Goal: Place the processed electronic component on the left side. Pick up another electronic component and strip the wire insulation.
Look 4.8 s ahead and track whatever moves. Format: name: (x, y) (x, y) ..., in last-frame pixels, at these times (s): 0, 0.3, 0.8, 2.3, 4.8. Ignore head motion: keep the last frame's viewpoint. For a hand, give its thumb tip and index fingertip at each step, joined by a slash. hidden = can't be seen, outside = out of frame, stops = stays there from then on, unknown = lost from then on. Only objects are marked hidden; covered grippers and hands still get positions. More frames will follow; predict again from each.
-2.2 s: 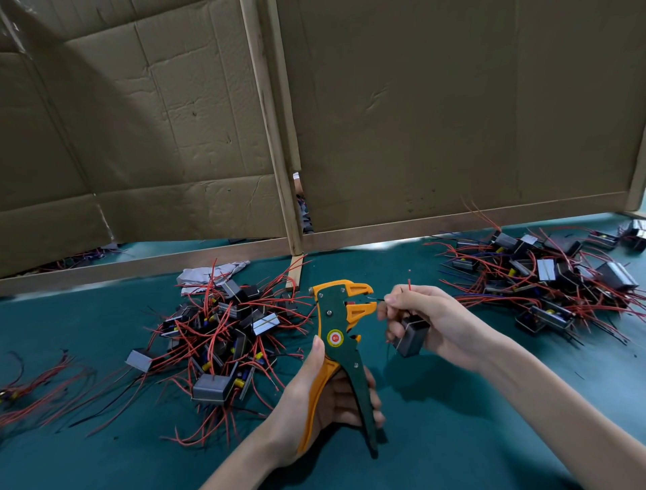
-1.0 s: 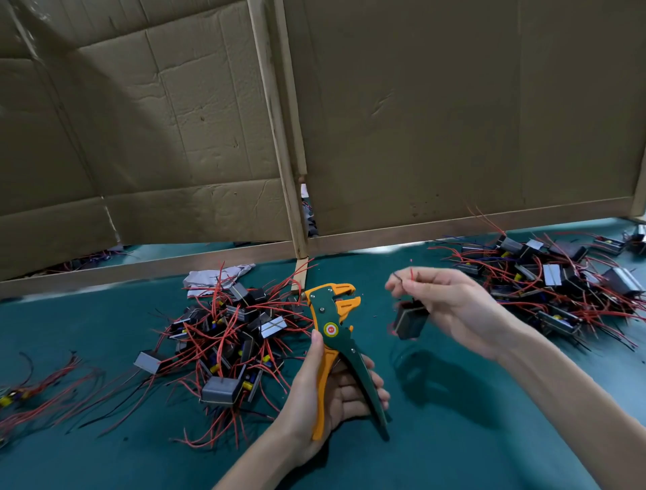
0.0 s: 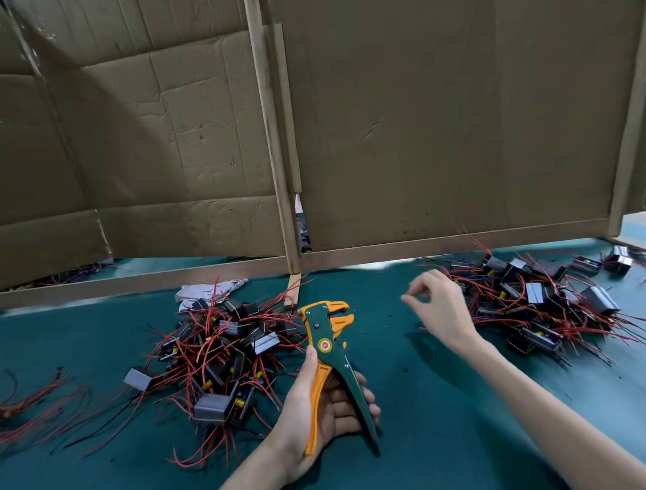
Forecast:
gray wired electronic component: hidden hidden hidden (396, 346) (415, 365)
left hand: (317, 344)/(367, 388) (314, 345)/(366, 388) (311, 345)/(365, 388) (312, 345)/(366, 387) (308, 350)/(339, 407)
right hand: (403, 300)/(412, 301) (456, 298)/(455, 288) (482, 305)/(478, 293) (397, 326)/(405, 342) (392, 323)/(408, 342)

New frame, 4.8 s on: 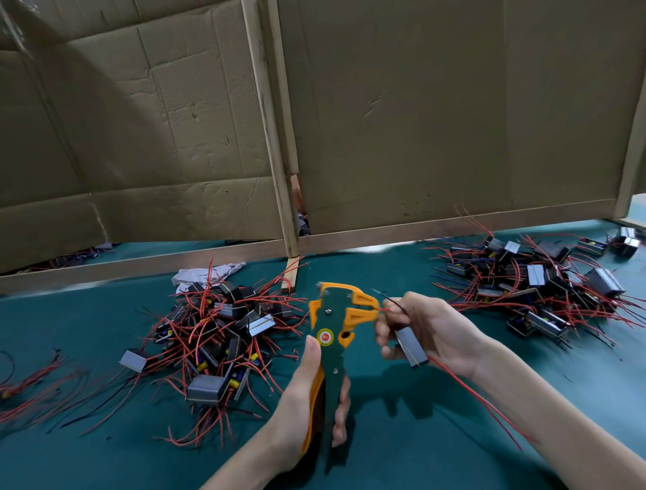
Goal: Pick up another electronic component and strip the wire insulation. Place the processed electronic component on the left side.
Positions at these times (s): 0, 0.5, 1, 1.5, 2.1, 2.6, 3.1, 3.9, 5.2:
green and orange wire stripper: (326, 337) (328, 337) (329, 341) (321, 334) (318, 336) (310, 327) stops
gray wired electronic component: (411, 346) (419, 335) (415, 336) (410, 338) (313, 309) (236, 291) stops
gray wired electronic component: (510, 251) (510, 251) (510, 251) (510, 251) (510, 251) (510, 251) (480, 240) (437, 226) (398, 335)
left hand: (303, 332)/(334, 387) (311, 333)/(367, 383) (353, 291)/(357, 320) (315, 335)/(356, 393) (302, 324)/(361, 365) (303, 330)/(355, 364) stops
right hand: (388, 304)/(404, 323) (386, 293)/(405, 311) (383, 296)/(396, 309) (378, 300)/(392, 318) (281, 267)/(291, 290) (335, 254)/(339, 259) (459, 246)/(465, 249) (434, 239)/(435, 221) (385, 317)/(387, 325)

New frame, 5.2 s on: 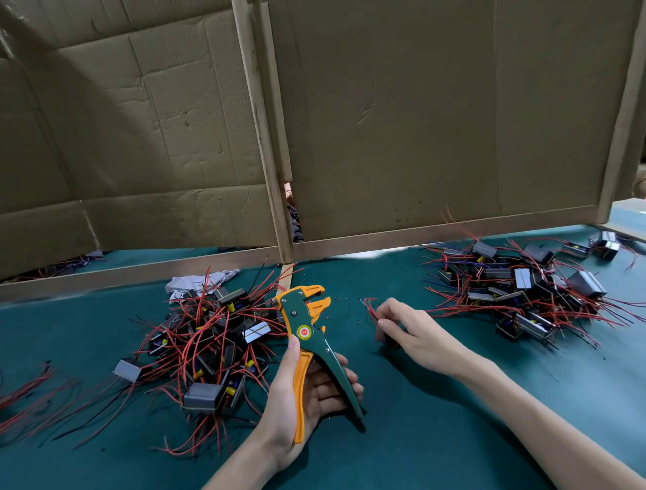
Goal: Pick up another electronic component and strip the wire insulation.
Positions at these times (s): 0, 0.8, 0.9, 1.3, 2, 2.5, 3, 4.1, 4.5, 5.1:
green and orange wire stripper: (304, 332) (322, 341) (323, 343) (319, 345) (329, 350) (329, 350) (328, 351) (328, 348) (328, 351) (328, 342)
gray wired electronic component: (393, 339) (396, 349) (398, 353) (397, 355) (403, 355) (406, 356) (406, 358) (411, 346) stops
left hand: (298, 337)/(348, 366) (312, 338)/(367, 388) (313, 340)/(368, 391) (317, 340)/(357, 394) (319, 350)/(364, 412) (321, 350)/(367, 408) (316, 349)/(361, 411) (318, 344)/(370, 401) (320, 348)/(365, 414) (317, 344)/(373, 391)
right hand: (379, 322)/(382, 329) (383, 308)/(393, 322) (382, 308)/(391, 319) (380, 312)/(390, 323) (380, 313)/(385, 327) (380, 312)/(388, 326) (377, 312)/(389, 326) (380, 304)/(396, 319) (382, 302)/(396, 318) (382, 298)/(395, 315)

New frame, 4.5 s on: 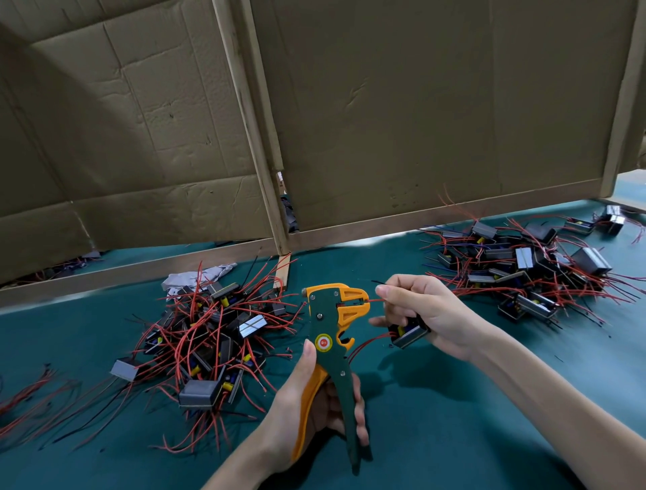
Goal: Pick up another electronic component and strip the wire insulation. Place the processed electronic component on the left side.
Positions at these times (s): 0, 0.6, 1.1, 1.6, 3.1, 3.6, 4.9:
green and orange wire stripper: (323, 343) (323, 333) (318, 330) (314, 328) (308, 327) (308, 327) (318, 340)
gray wired electronic component: (410, 333) (408, 330) (353, 241) (143, 336) stops
gray wired electronic component: (485, 230) (485, 230) (485, 230) (485, 230) (394, 286) (405, 327) (396, 357)
left hand: (314, 340)/(363, 404) (311, 336)/(371, 381) (306, 330)/(361, 371) (307, 330)/(360, 369) (307, 332)/(353, 364) (309, 332)/(355, 363) (344, 296)/(345, 345)
right hand: (377, 290)/(392, 305) (377, 285)/(391, 303) (342, 218)/(334, 223) (269, 259)/(262, 250) (425, 248)/(416, 242) (398, 283)/(386, 289) (372, 298)/(390, 309)

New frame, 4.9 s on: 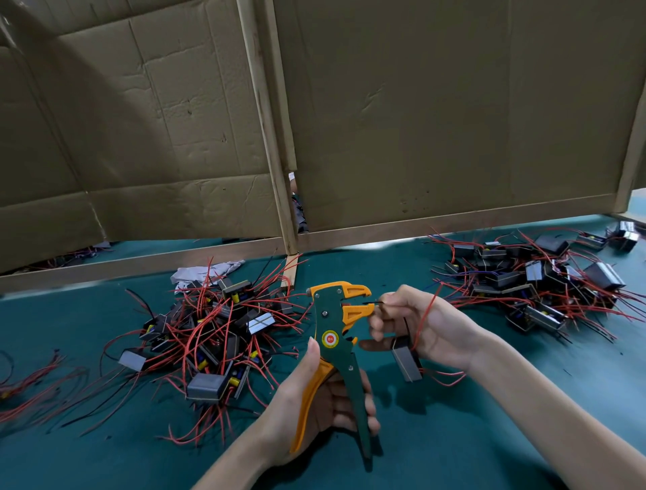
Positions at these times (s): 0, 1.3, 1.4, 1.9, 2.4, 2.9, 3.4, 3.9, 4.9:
green and orange wire stripper: (330, 339) (326, 336) (326, 337) (318, 336) (309, 324) stops
gray wired electronic component: (406, 361) (396, 339) (394, 340) (394, 342) (387, 327) (222, 274) (145, 373) stops
gray component with red and blue wires: hidden hidden hidden hidden hidden hidden hidden (440, 248) (398, 342)
left hand: (358, 297)/(355, 346) (316, 338)/(372, 382) (316, 335)/(372, 383) (308, 335)/(347, 399) (302, 323)/(358, 359) (298, 323)/(355, 366) (298, 324)/(355, 362) (296, 326)/(351, 361) (294, 326)/(351, 359)
right hand: (383, 301)/(400, 313) (379, 285)/(393, 302) (379, 287)/(394, 302) (374, 288)/(393, 307) (374, 256)/(380, 283) (238, 265)/(269, 243) (496, 283)/(486, 254) (452, 264)/(437, 261) (399, 355)/(372, 343)

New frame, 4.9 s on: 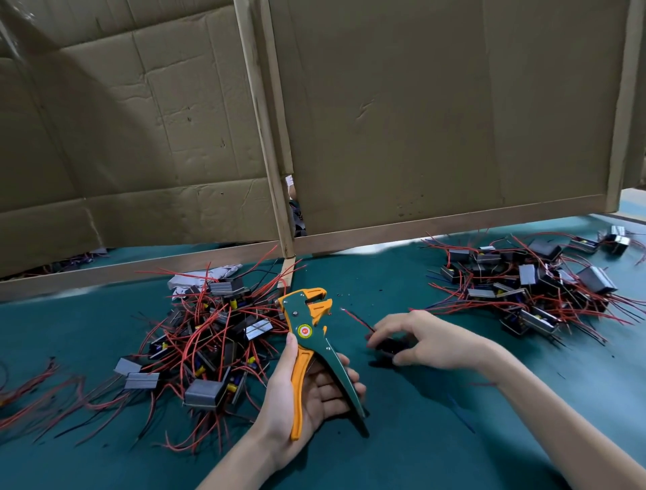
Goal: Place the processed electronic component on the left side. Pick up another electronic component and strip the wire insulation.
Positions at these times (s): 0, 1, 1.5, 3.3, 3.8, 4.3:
green and orange wire stripper: (305, 330) (311, 333) (330, 345) (324, 341) (325, 344) (326, 347)
left hand: (292, 332)/(348, 365) (299, 330)/(355, 369) (314, 331)/(361, 376) (312, 337)/(368, 384) unknown
right hand: (395, 359)/(369, 348) (378, 312)/(379, 334) (385, 298)/(403, 325) (379, 293)/(390, 321) (379, 300)/(378, 311) (378, 301)/(378, 316)

